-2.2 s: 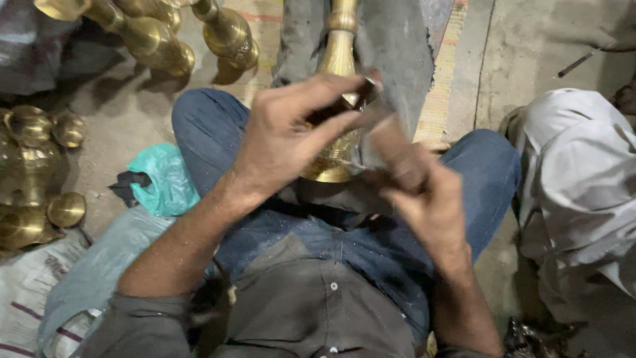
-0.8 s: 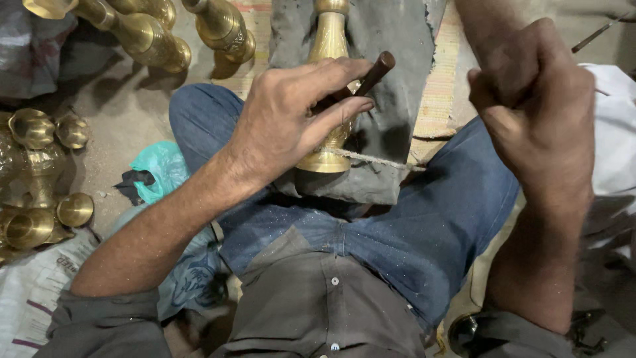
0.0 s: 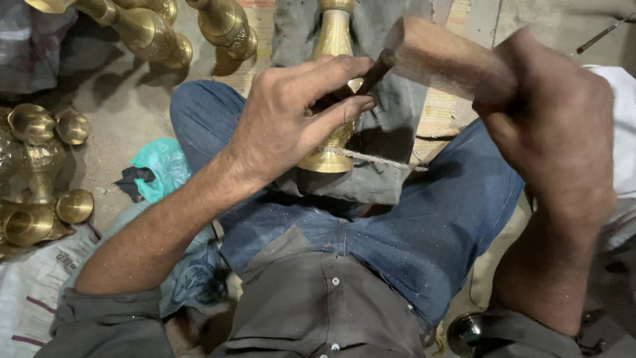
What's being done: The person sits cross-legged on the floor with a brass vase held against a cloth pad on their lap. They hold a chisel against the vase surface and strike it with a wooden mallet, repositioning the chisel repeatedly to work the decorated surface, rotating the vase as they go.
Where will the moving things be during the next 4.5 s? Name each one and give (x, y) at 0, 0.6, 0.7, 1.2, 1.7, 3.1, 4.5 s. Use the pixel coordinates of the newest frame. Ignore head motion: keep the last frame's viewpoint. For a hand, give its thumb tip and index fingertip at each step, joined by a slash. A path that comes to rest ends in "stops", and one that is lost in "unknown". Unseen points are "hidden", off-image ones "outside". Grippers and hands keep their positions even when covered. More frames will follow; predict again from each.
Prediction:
dark metal chisel: (372, 78) (368, 75) (364, 78) (363, 74) (358, 67) (341, 86) (335, 89)
wooden mallet: (457, 64) (504, 44) (451, 59) (473, 38) (517, 28) (411, 37) (411, 37)
left hand: (368, 111)/(369, 69) (364, 111)/(363, 68) (362, 106)/(364, 62) (359, 111)/(355, 70) (357, 107)/(352, 61) (341, 108)/(338, 70) (333, 112)/(331, 76)
right hand: (478, 88)/(507, 72) (485, 80)/(504, 63) (477, 80)/(501, 63) (471, 69)/(497, 47) (480, 56)/(496, 52) (465, 42)/(464, 7) (451, 37)/(456, 7)

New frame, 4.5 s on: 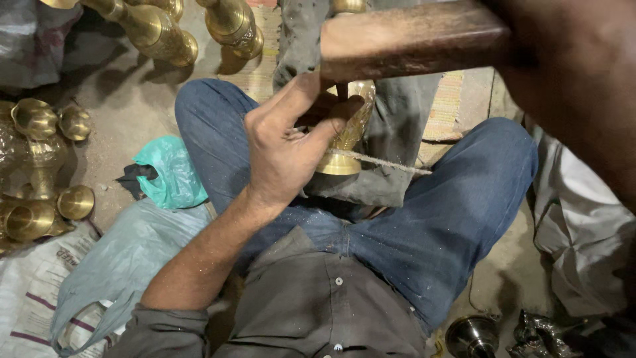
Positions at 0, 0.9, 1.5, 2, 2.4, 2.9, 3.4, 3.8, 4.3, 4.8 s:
dark metal chisel: (342, 92) (337, 99) (334, 94) (331, 95) (329, 95) (328, 97) (327, 99) (327, 100) (326, 100) hidden
wooden mallet: (419, 42) (405, 49) (396, 35) (397, 63) (389, 27) (393, 57) (392, 54) (391, 53) (390, 53) (380, 52)
left hand: (339, 114)/(339, 78) (346, 114)/(336, 87) (335, 120)/(330, 84) (334, 121)/(328, 87) (336, 121)/(328, 81) (337, 120)/(332, 85) (330, 122)/(327, 81) (334, 121)/(325, 82) (339, 121)/(328, 93) (344, 120)/(330, 101)
right hand: (459, 42)/(466, 13) (468, 53)/(471, 28) (453, 53)/(453, 29) (450, 55)/(467, 32) (457, 43)/(469, 28) (458, 47)/(464, 32) (466, 49)/(462, 24) (456, 54)/(463, 28) (453, 49)/(453, 22) (435, 50)/(443, 19)

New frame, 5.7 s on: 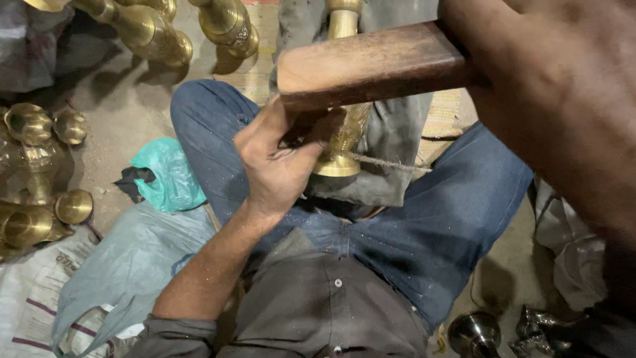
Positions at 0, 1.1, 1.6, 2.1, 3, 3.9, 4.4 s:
dark metal chisel: hidden (354, 103) (350, 109) (356, 97) (259, 114) (358, 53) (359, 48)
wooden mallet: (380, 66) (425, 81) (426, 80) (446, 66) (419, 130) (420, 79) outside
left hand: (335, 122)/(320, 92) (350, 128)/(349, 88) (353, 126)/(353, 89) (355, 122)/(352, 84) (275, 123)/(270, 108) (365, 83)/(355, 52) (364, 80)/(349, 47)
right hand: (445, 67)/(455, 38) (444, 101)/(460, 78) (483, 96)/(504, 77) (468, 85)/(496, 66) (393, 153)/(411, 132) (408, 125)/(428, 95) (449, 15)/outside

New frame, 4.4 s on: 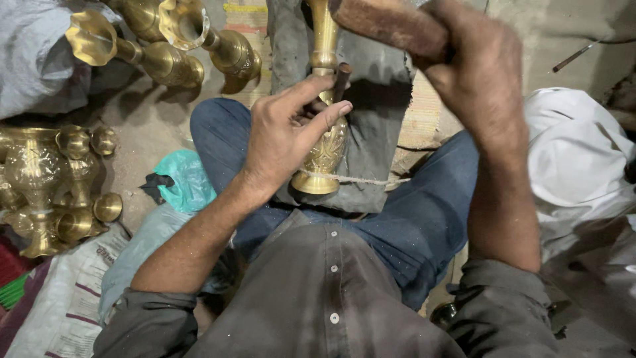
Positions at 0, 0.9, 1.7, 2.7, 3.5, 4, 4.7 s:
dark metal chisel: (340, 84) (339, 82) (343, 82) (339, 87) (333, 76) (338, 77) (334, 96)
wooden mallet: (396, 25) (424, 35) (410, 46) (389, 62) (446, 42) (431, 40) (433, 44)
left hand: (344, 110)/(332, 82) (344, 110)/(333, 81) (346, 111)/(339, 80) (341, 111)/(334, 86) (336, 102)/(331, 72) (342, 105)/(335, 77) (338, 121)/(334, 88)
right hand: (418, 52)/(428, 22) (410, 71)/(421, 47) (409, 74)/(432, 64) (408, 83)/(430, 67) (415, 56)/(451, 53) (416, 73)/(423, 51) (434, 71)/(446, 45)

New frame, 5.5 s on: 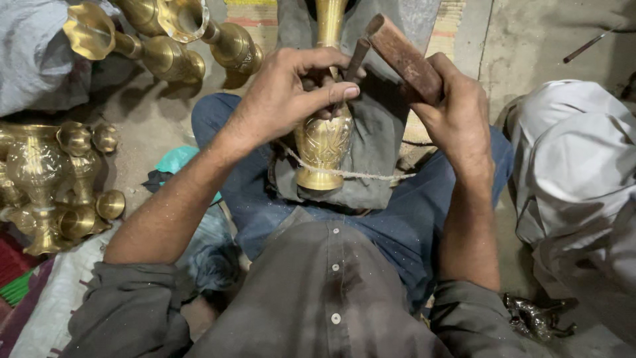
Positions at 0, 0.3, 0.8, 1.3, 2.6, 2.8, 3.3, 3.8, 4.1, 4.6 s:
dark metal chisel: (355, 63) (357, 67) (359, 68) (358, 67) (366, 68) (367, 69) (367, 69) (285, 59) (263, 79) (350, 52)
wooden mallet: (407, 60) (453, 50) (455, 50) (413, 62) (463, 53) (463, 52) (413, 59) (398, 143) (334, 190) (339, 179)
left hand: (352, 93)/(352, 74) (351, 98)/(351, 73) (353, 99)/(358, 75) (352, 97)/(357, 73) (365, 96)/(357, 65) (360, 99)/(357, 71) (363, 96)/(358, 69) (297, 77)/(300, 51) (278, 96)/(278, 77) (352, 84)/(358, 55)
right hand: (406, 94)/(427, 76) (431, 74)/(450, 54) (422, 86)/(442, 73) (420, 90)/(438, 70) (420, 85)/(438, 77) (421, 83)/(438, 68) (421, 90)/(440, 73) (389, 168)/(398, 151) (356, 198)/(355, 174) (355, 186)/(357, 172)

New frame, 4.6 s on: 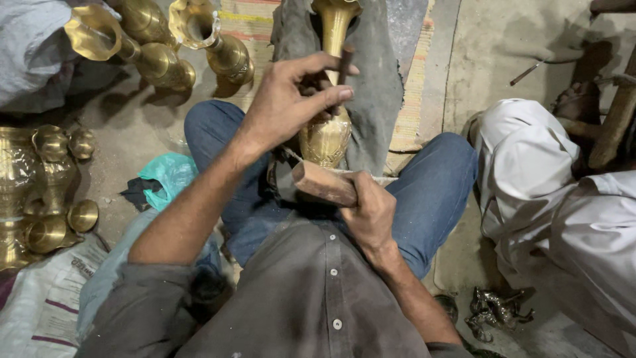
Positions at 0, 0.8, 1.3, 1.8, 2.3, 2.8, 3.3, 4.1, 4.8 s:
dark metal chisel: (344, 68) (374, 89) (384, 115) (381, 113) (378, 108) (375, 104) (374, 101) (366, 90) (363, 88)
wooden mallet: (328, 185) (427, 108) (467, 127) (423, 128) (438, 120) (474, 105) (424, 111) (471, 64) (464, 63)
left hand: (346, 96)/(350, 71) (368, 113)/(374, 92) (369, 134)/(382, 113) (366, 132)/(377, 110) (365, 129)/(377, 105) (364, 125)/(374, 101) (362, 124)/(372, 101) (354, 114)/(362, 91) (350, 113)/(354, 87)
right hand: (342, 191)/(345, 177) (418, 133)/(440, 116) (429, 143)/(441, 130) (425, 140)/(439, 132) (421, 133)/(439, 124) (427, 135)/(441, 124) (428, 136)/(445, 124) (431, 104)/(445, 95) (431, 102)/(447, 95)

